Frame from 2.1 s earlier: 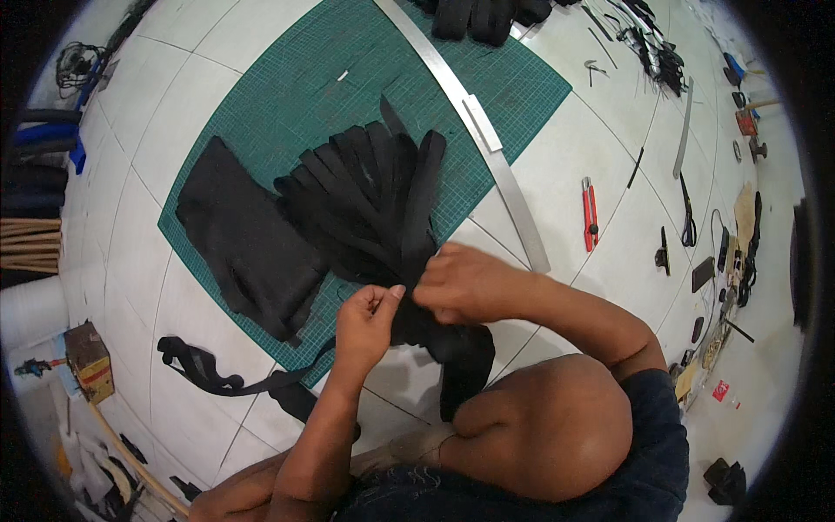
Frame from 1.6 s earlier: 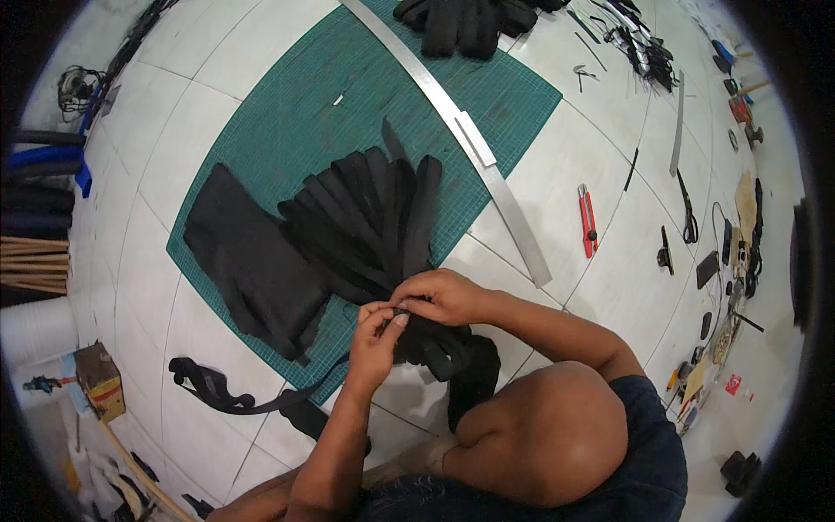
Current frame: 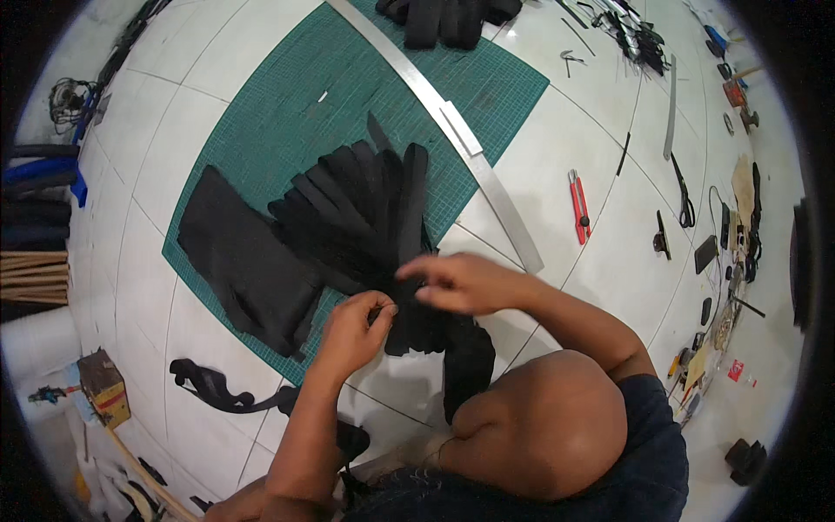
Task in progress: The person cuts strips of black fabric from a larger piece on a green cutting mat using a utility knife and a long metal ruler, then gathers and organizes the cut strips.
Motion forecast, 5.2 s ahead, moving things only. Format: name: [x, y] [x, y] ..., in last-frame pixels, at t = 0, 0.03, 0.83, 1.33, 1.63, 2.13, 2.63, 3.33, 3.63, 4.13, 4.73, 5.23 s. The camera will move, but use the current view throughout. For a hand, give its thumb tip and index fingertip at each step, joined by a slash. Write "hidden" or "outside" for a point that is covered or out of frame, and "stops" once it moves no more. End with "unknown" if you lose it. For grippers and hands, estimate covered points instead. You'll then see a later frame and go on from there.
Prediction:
tied bundle of black fabric strips: [363, 238] [361, 236] [439, 243] [189, 14] [222, 43] stops
left hand: [390, 309]/[388, 308] [391, 309]/[388, 308] [303, 361]/[298, 357] [381, 332]/[382, 327] [448, 366]/[435, 329] outside outside unknown
right hand: [421, 304]/[415, 288] [407, 314]/[400, 298] [461, 259]/[479, 247] unknown

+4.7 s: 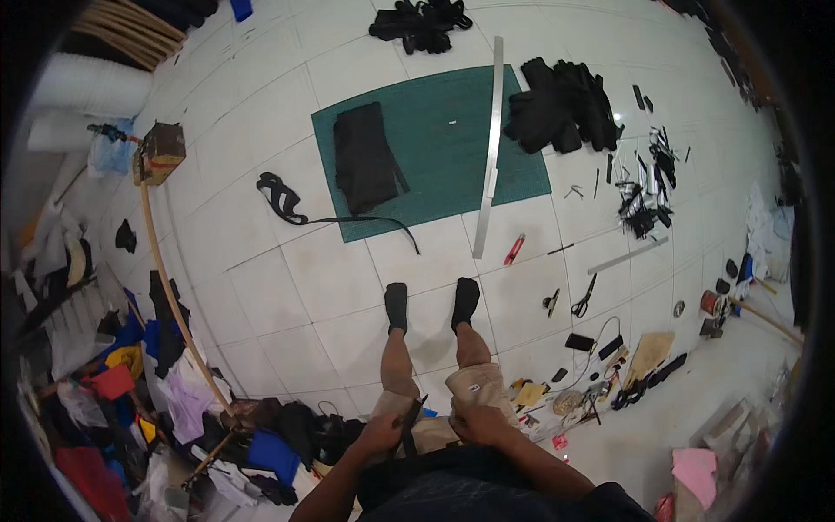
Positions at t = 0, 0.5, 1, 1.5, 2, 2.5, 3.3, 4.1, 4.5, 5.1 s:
long black fabric strip: [300, 221] [300, 221] [300, 221] [295, 212] [281, 164] [292, 132] stops
left hand: [405, 428]/[401, 421] [388, 397]/[382, 393] [342, 335]/[333, 326] [327, 287]/[308, 271] [275, 161]/[274, 156] [318, 116]/[315, 105] [342, 135]/[329, 130] [342, 138]/[331, 136] [346, 135]/[332, 136] [349, 117]/[344, 123]
right hand: [451, 422]/[459, 410] [453, 357]/[463, 347] [401, 279]/[412, 268] [350, 259]/[350, 252] [363, 110]/[366, 106] [400, 89]/[401, 84] [365, 120]/[362, 109] [349, 123]/[347, 116] [353, 107]/[360, 97] [351, 126]/[354, 113]

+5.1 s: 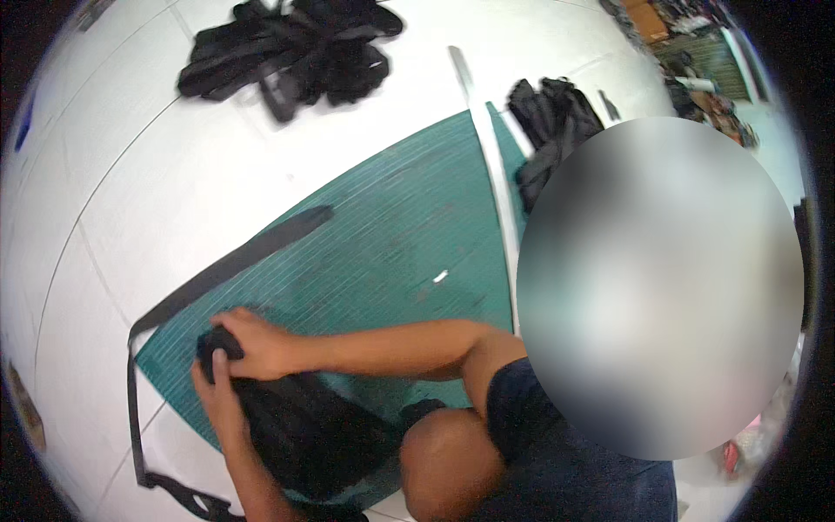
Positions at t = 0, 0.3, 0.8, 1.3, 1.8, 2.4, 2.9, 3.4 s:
flat stack of black fabric strips: [300, 424] [293, 419] [268, 356] [258, 348] stops
folded bunch of black fabric strips: hidden hidden hidden [592, 146] [579, 134] [596, 276] [284, 280] [234, 313]
left hand: [215, 350]/[208, 345] [217, 336]/[213, 328] [191, 267]/[177, 256] [168, 376]/[144, 363] [180, 402]/[166, 391] [563, 342]/[543, 205] [354, 400]/[317, 361] [161, 307]/[143, 289]
right hand: [229, 365]/[216, 320] [227, 358]/[213, 321] [263, 258]/[259, 181] [565, 121]/[573, 115] [553, 124]/[565, 121] [649, 295]/[670, 273] [209, 118]/[245, 89] [318, 214]/[314, 189]

